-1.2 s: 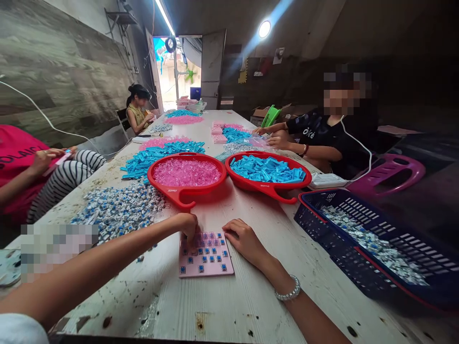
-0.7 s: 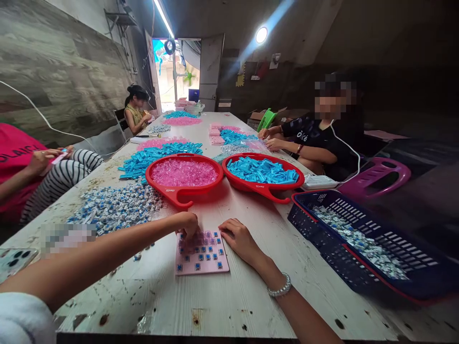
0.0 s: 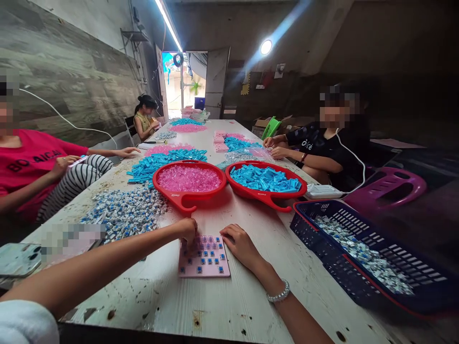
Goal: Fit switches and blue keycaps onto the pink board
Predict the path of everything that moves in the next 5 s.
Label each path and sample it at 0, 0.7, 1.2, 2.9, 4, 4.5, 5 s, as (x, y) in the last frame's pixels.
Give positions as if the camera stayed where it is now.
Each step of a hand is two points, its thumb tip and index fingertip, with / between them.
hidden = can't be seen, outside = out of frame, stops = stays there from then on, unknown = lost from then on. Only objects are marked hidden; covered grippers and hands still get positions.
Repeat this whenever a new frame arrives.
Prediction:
pinch of translucent pink keycaps: hidden hidden hidden (178, 182) (202, 226) (193, 227) (194, 227)
left hand: (198, 253)/(192, 242) (199, 247)/(203, 239) (192, 248)/(200, 239) (205, 243)/(203, 234) (201, 241)/(201, 233) (195, 231)/(193, 232) (195, 231)/(193, 231)
right hand: (224, 237)/(219, 236) (203, 254)/(195, 253) (202, 247)/(195, 249) (175, 190)/(173, 184) (197, 225)/(204, 223) (190, 227)/(196, 225) (191, 225)/(196, 224)

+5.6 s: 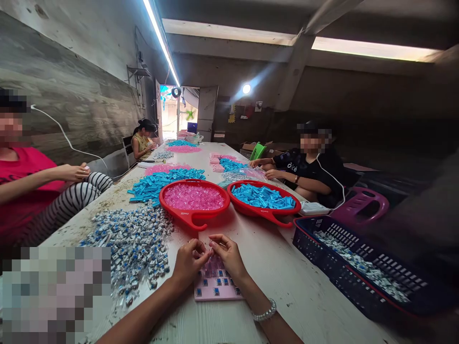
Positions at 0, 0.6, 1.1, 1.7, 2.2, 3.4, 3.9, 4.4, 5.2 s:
pinch of translucent pink keycaps: (210, 246) (212, 244) (212, 243) (212, 245) (219, 239) (230, 240) (226, 241) (248, 244) (227, 241)
left hand: (211, 250)/(205, 254) (210, 250)/(204, 254) (206, 244)/(204, 250) (209, 251)/(208, 252) (209, 252)/(209, 250) (211, 255)/(214, 260) (211, 255)/(211, 261) (196, 236)/(199, 236) (210, 252)/(212, 247)
right hand: (210, 242)/(210, 239) (212, 240)/(214, 237) (210, 242)/(213, 238) (211, 242)/(214, 239) (213, 240)/(215, 231) (227, 242)/(227, 236) (226, 243)/(223, 241) (250, 244)/(244, 239) (230, 243)/(227, 239)

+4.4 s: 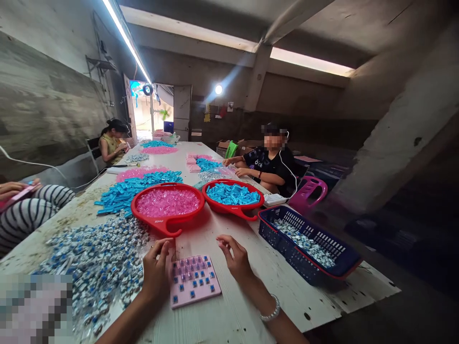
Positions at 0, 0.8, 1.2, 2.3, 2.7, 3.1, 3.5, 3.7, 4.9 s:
pinch of translucent pink keycaps: (219, 242) (201, 241) (201, 244) (204, 243) stops
left hand: (170, 243)/(174, 242) (185, 255)/(187, 250) (194, 266)/(196, 264) (192, 269)/(198, 269) (190, 266)/(191, 267) (183, 270)/(189, 272) (185, 278)/(191, 283) (181, 283)/(189, 284) (194, 275)/(191, 262)
right hand: (220, 242)/(216, 238) (203, 243)/(200, 240) (204, 245)/(199, 243) (205, 245)/(201, 241) (208, 242)/(203, 238) (208, 240)/(204, 238) (208, 240)/(204, 237) (208, 241)/(203, 238) (206, 242)/(201, 240)

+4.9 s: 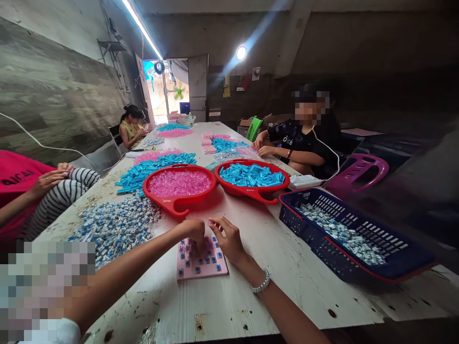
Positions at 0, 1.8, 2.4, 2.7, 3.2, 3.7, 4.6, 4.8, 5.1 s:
pink switch board: (202, 257) (196, 253) (191, 253) stops
handful of translucent pink keycaps: hidden hidden hidden hidden hidden (181, 188) (180, 236) (184, 238) (185, 239)
left hand: (200, 255)/(197, 243) (198, 251)/(198, 232) (198, 264)/(198, 252) (205, 284)/(204, 243) (195, 275)/(195, 238) (195, 264)/(200, 240) (187, 225)/(188, 221) (186, 226)/(190, 223) (176, 222)/(191, 223)
right hand: (212, 225)/(208, 223) (199, 247)/(200, 240) (207, 247)/(199, 252) (194, 214)/(185, 207) (178, 194)/(178, 185) (179, 194)/(176, 189) (181, 232)/(174, 232) (186, 230)/(181, 231) (199, 227)/(191, 227)

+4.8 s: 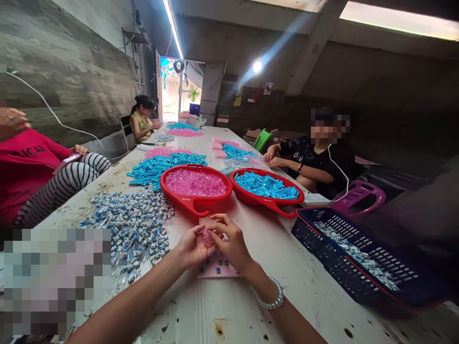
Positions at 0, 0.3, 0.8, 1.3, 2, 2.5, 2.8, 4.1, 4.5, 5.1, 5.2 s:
handful of translucent pink keycaps: (207, 238) (206, 240) (204, 241) (205, 244) (200, 243) (200, 244) (201, 242) (199, 243) (202, 242) (201, 246) (200, 246)
left hand: (206, 226)/(213, 224) (196, 221)/(213, 224) (198, 225)/(209, 227) (202, 233)/(212, 231) (199, 234)/(208, 232) (199, 233)/(208, 232) (199, 234)/(208, 232) (198, 231)/(208, 231) (200, 231)/(212, 230) (200, 236)/(210, 232) (200, 236)/(209, 232)
right hand: (211, 230)/(206, 231) (223, 229)/(215, 228) (213, 238)/(206, 237) (217, 239)/(211, 238) (226, 260)/(224, 268) (220, 266)/(222, 253) (222, 266)/(223, 254) (224, 263)/(221, 250) (209, 243)/(206, 241) (216, 245)/(214, 249) (216, 246)/(212, 249)

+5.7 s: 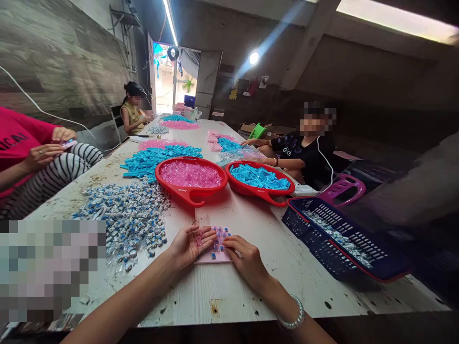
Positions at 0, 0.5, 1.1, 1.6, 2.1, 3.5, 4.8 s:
left hand: (200, 228)/(209, 226) (199, 227)/(209, 226) (199, 226)/(209, 225) (199, 226)/(209, 225) (199, 227)/(210, 225) (198, 225)/(206, 223) (194, 218)/(207, 218)
right hand: (225, 244)/(219, 245) (225, 247)/(220, 250) (226, 247)/(222, 242) (223, 240)/(214, 229) unknown

